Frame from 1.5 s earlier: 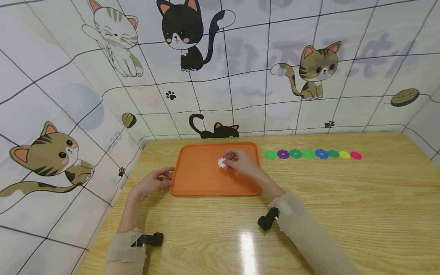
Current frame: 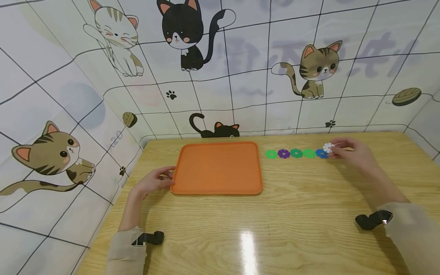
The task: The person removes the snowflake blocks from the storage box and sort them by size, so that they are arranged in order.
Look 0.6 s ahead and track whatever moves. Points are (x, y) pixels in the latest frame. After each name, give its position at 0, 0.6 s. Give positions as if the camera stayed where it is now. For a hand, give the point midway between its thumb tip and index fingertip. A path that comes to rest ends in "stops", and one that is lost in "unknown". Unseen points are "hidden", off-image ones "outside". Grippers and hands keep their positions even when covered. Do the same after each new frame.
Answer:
white snowflake block: (328, 147) (366, 152)
right hand: (334, 145) (375, 148)

